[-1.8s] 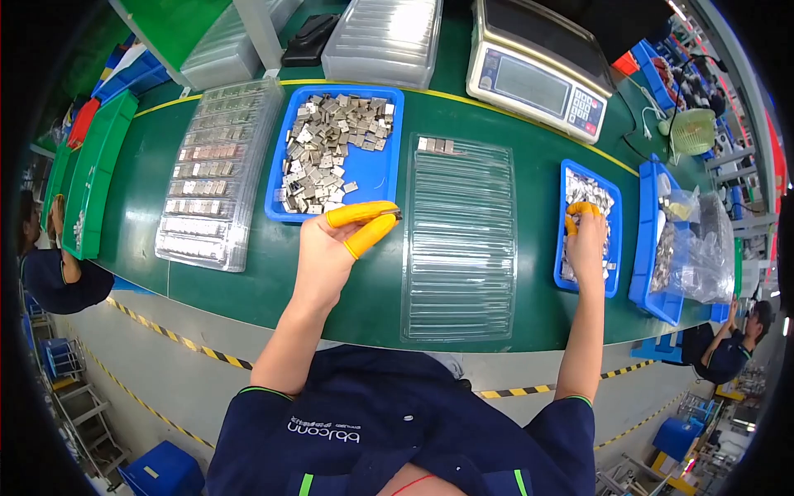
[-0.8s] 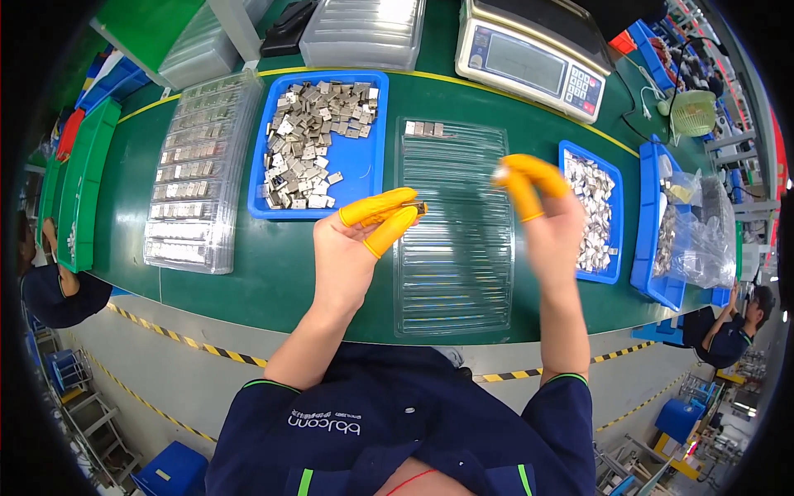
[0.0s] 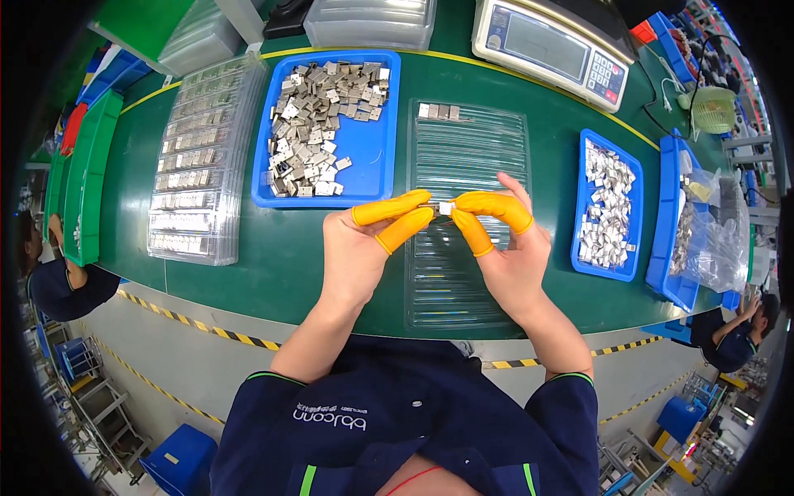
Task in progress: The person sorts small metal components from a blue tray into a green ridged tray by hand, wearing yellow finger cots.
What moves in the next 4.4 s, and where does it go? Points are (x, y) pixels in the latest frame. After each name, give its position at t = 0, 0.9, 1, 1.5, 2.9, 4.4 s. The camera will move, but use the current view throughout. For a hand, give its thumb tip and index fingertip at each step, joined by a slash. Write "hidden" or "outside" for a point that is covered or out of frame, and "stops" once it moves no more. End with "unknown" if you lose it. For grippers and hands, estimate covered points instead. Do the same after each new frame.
grey metal connector shell: (434, 208) (442, 243) (428, 214) (464, 111) stops
small white connector insert: (445, 208) (451, 240) (433, 211) hidden hidden hidden
grey metal connector shell: hidden hidden hidden hidden (382, 143) (444, 203)
small white connector insert: hidden hidden hidden hidden (637, 175) (459, 201)
left hand: (420, 219)/(418, 195) (437, 245)/(419, 216) (430, 229)/(420, 205) (402, 252)/(403, 230) (372, 158)/(373, 139) (435, 217)/(431, 196)
right hand: (461, 219)/(468, 205) (448, 247)/(444, 233) (441, 222)/(440, 208) (491, 119)/(493, 113) (625, 165)/(633, 162) (473, 207)/(475, 187)

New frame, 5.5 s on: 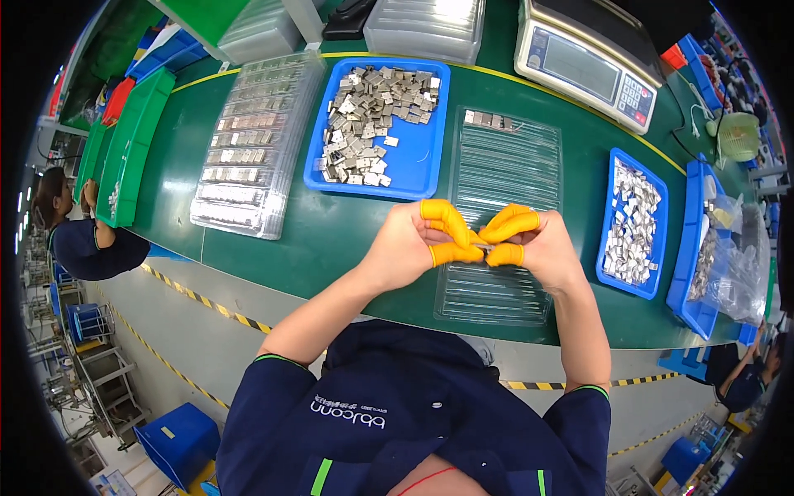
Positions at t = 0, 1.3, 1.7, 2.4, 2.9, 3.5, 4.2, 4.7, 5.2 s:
grey metal connector shell: (480, 247) (514, 125) stops
grey metal connector shell: hidden hidden hidden (431, 130) (471, 189) (479, 202) (525, 130) stops
small white connector insert: hidden hidden hidden (632, 160) (477, 191) (479, 203) hidden hidden hidden
left hand: (471, 253)/(467, 241) (367, 164)/(375, 145) (381, 146)/(383, 133) (422, 139)/(425, 120) (455, 193)/(458, 177) (465, 213)/(469, 196) (387, 174)/(395, 158) (349, 160)/(349, 141) (373, 169)/(375, 156)
right hand: (485, 264)/(485, 235) (555, 136)/(551, 121) (625, 217)/(629, 205) (629, 169)/(629, 159) (489, 204)/(492, 184) (478, 216)/(479, 203) (537, 137)/(541, 129) (616, 175)/(617, 162) (628, 219)/(635, 211)

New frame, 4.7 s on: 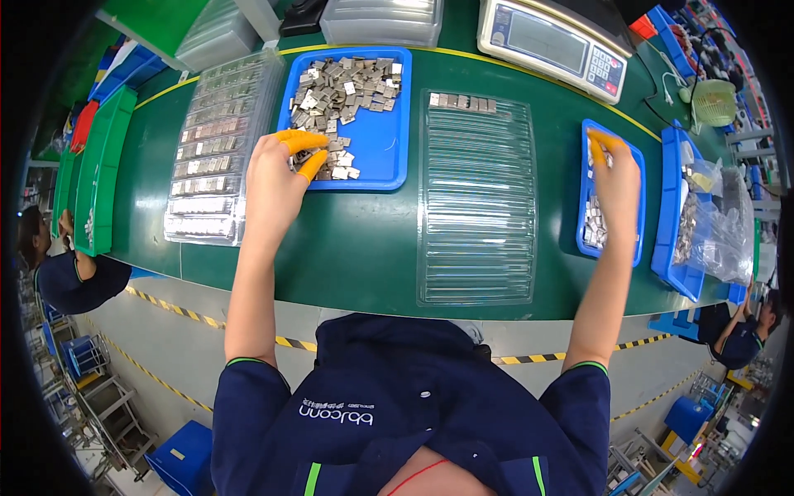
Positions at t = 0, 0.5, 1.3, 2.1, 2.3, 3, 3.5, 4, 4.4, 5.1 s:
grey metal connector shell: hidden hidden (434, 178) (452, 193) (451, 198) (443, 184) (434, 181) (437, 177) (511, 108) (502, 105)
small white connector insert: hidden hidden (440, 179) (454, 194) (454, 200) hidden hidden hidden hidden hidden
left hand: (318, 156)/(317, 137) (343, 162)/(345, 149) (415, 177)/(421, 162) (432, 190)/(427, 163) (435, 200)/(431, 179) (432, 173)/(436, 173) (429, 194)/(437, 189) (430, 177)/(443, 182) (406, 171)/(421, 165) (339, 161)/(341, 145)
right hand: (591, 148)/(592, 135) (607, 191)/(613, 182) (460, 184)/(456, 164) (454, 198)/(456, 175) (449, 209)/(449, 184) (458, 196)/(457, 176) (474, 176)/(466, 135) (461, 190)/(463, 176) (534, 111)/(522, 98) (567, 124)/(565, 111)

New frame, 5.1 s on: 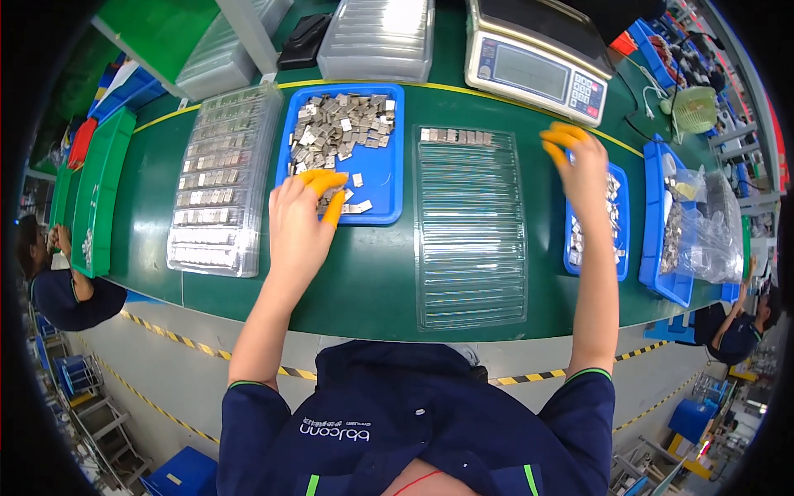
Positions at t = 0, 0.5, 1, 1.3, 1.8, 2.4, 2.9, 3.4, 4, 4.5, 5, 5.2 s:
grey metal connector shell: hidden hidden (352, 153) (377, 172) (432, 193) (461, 209) (463, 227) (468, 222) (463, 232) (508, 152) (498, 142) (500, 142)
small white connector insert: hidden hidden hidden hidden (531, 172) (468, 213) (462, 230) hidden hidden hidden hidden hidden
left hand: (339, 196)/(341, 182) (351, 188)/(348, 175) (355, 165)/(351, 144) (361, 173)/(370, 162) (415, 196)/(416, 177) (444, 218)/(441, 197) (447, 234)/(450, 215) (452, 219)/(456, 222) (451, 232)/(457, 240) (439, 231)/(440, 235) (387, 274)/(386, 263) (355, 231)/(354, 218)
right hand: (552, 153)/(551, 141) (573, 210)/(579, 192) (574, 220)/(578, 209) (584, 219)/(586, 208) (543, 181)/(549, 163) (478, 219)/(481, 198) (461, 237)/(458, 219) (476, 225)/(476, 211) (479, 238)/(476, 227) (523, 160)/(519, 150) (518, 149)/(510, 138) (555, 146)/(550, 131)

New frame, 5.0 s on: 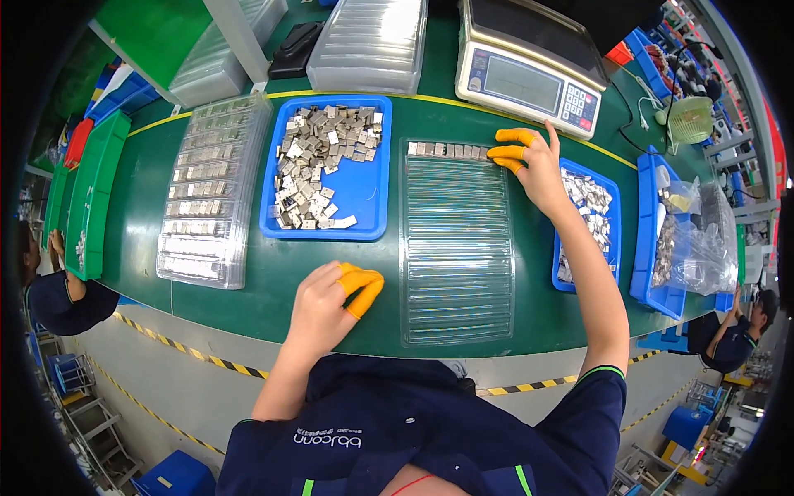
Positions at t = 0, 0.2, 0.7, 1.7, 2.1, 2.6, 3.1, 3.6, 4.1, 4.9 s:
grey metal connector shell: hidden hidden hidden (424, 234) (434, 226) (437, 224) (443, 273) (440, 238) (450, 237) (463, 199)
small white connector insert: hidden hidden hidden (450, 218) (440, 226) (443, 222) (446, 271) hidden hidden hidden
left hand: (370, 288)/(369, 278) (338, 245)/(337, 232) (321, 191)/(318, 179) (409, 238)/(409, 224) (423, 235)/(421, 213) (426, 237)/(424, 216) (427, 278)/(429, 256) (418, 232)/(430, 221) (438, 240)/(439, 222) (451, 195)/(447, 176)
right hand: (506, 159)/(497, 149) (542, 157)/(538, 141) (592, 225)/(595, 222) (451, 231)/(452, 204) (452, 228)/(456, 204) (457, 230)/(458, 207) (446, 282)/(439, 264) (447, 253)/(451, 239) (461, 253)/(459, 239) (494, 211)/(494, 193)

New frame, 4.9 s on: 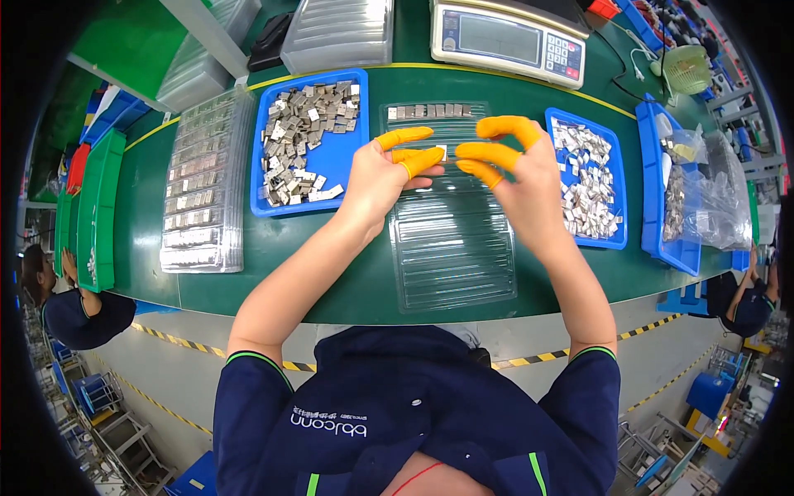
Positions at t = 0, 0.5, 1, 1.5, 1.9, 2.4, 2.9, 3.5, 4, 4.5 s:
grey metal connector shell: (442, 153) (467, 148) (478, 108) (471, 109) stops
grey metal connector shell: hidden hidden hidden hidden hidden hidden hidden (325, 144) (352, 154) (412, 184)
small white connector insert: hidden hidden hidden hidden hidden hidden hidden (576, 131) (454, 164) (428, 186)
left hand: (434, 153)/(429, 136) (448, 142)/(455, 134) (481, 159)/(462, 106) unknown
right hand: (479, 163)/(476, 144) (494, 155)/(487, 143) (503, 113)/(494, 104) (494, 112)/(484, 107) (517, 110)/(506, 100) (584, 177)/(594, 162) (592, 166)/(598, 158) (581, 138)/(585, 127) (466, 162)/(465, 144) (440, 193)/(438, 172)

